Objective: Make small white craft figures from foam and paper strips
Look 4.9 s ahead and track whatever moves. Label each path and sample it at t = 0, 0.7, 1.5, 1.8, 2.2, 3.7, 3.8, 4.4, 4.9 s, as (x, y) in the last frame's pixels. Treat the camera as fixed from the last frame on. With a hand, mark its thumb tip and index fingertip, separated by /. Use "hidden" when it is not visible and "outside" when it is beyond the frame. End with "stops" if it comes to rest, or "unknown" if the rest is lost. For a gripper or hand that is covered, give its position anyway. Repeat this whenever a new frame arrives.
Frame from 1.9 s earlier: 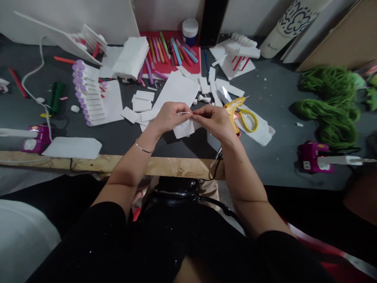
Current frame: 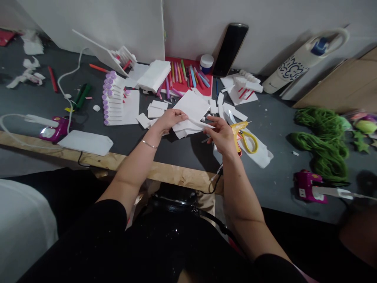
white folded tissue sheet: (191, 125) (193, 129) (192, 133) (192, 134) (193, 133) (197, 135) (197, 136) (192, 138) (191, 133)
left hand: (188, 119)/(186, 120) (192, 122)/(189, 124) (195, 128)/(190, 128) (194, 128)/(189, 129) (195, 130)/(188, 129) (195, 111)/(191, 116) (204, 124)/(200, 124) (203, 130)/(191, 133) (192, 130)/(185, 130)
right hand: (204, 128)/(206, 119) (208, 120)/(210, 127) (204, 124)/(207, 126) (199, 130)/(205, 124) (205, 122)/(209, 130) (209, 119)/(209, 127) (209, 118)/(208, 127) (201, 126)/(204, 132) (205, 125)/(206, 127)

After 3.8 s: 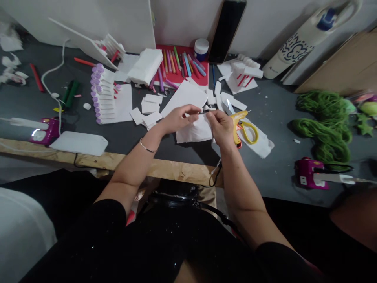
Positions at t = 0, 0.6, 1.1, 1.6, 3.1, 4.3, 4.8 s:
white folded tissue sheet: (194, 130) (188, 132) (188, 127) (192, 125) (192, 118) (183, 135) (183, 135)
left hand: (201, 116)/(196, 117) (200, 123)/(187, 127) (188, 123)/(181, 124) (189, 123)/(183, 125) (182, 112)/(183, 112) (189, 130)/(185, 130) (198, 125)/(193, 127)
right hand: (206, 110)/(206, 120) (197, 119)/(202, 125) (202, 118)/(203, 119) (208, 115)/(207, 116) (213, 109)/(212, 116) (194, 126)/(196, 128) (194, 122)/(197, 123)

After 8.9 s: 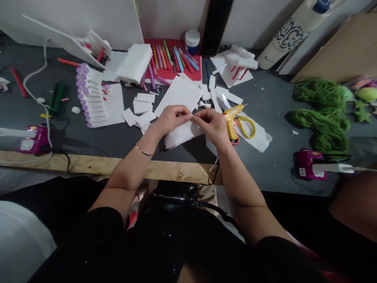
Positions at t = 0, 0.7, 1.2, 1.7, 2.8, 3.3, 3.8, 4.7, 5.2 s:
white folded tissue sheet: (184, 133) (182, 133) (182, 132) (184, 132) (185, 132) (189, 119) (185, 119) stops
left hand: (193, 118)/(190, 120) (192, 119)/(189, 122) (189, 118)/(188, 119) (194, 118)/(191, 119) (200, 121)/(189, 124) (184, 114)/(174, 115) (175, 110)/(168, 112) (175, 117)/(173, 115) (170, 119)/(172, 118)
right hand: (191, 118)/(194, 120) (195, 120)/(191, 123) (194, 119)/(191, 121) (191, 118)/(192, 119) (192, 115)/(196, 121) (208, 104)/(206, 111) (205, 106)/(204, 112) (196, 114)/(201, 121) (201, 117)/(197, 115)

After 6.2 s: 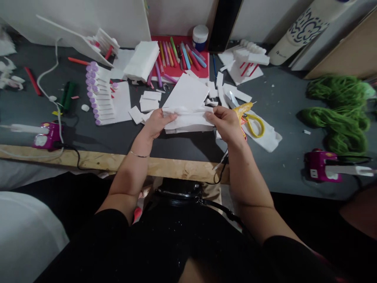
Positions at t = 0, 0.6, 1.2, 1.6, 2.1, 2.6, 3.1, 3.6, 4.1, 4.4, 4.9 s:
white folded tissue sheet: (189, 120) (188, 124) (189, 122) (189, 128) (188, 130) (187, 132) stops
left hand: (180, 117)/(178, 115) (182, 118)/(178, 117) (178, 116)/(181, 112) (189, 113)/(187, 107) (201, 116)/(197, 119) (199, 119)/(195, 123) stops
right hand: (203, 114)/(209, 120) (201, 114)/(201, 115) (202, 114)/(202, 110) (196, 119)/(195, 116) (197, 115)/(200, 118) (197, 115)/(198, 117) (196, 117)/(198, 119) (201, 118)/(195, 120) (196, 116)/(195, 117) (195, 116)/(199, 120) (196, 117)/(199, 120)

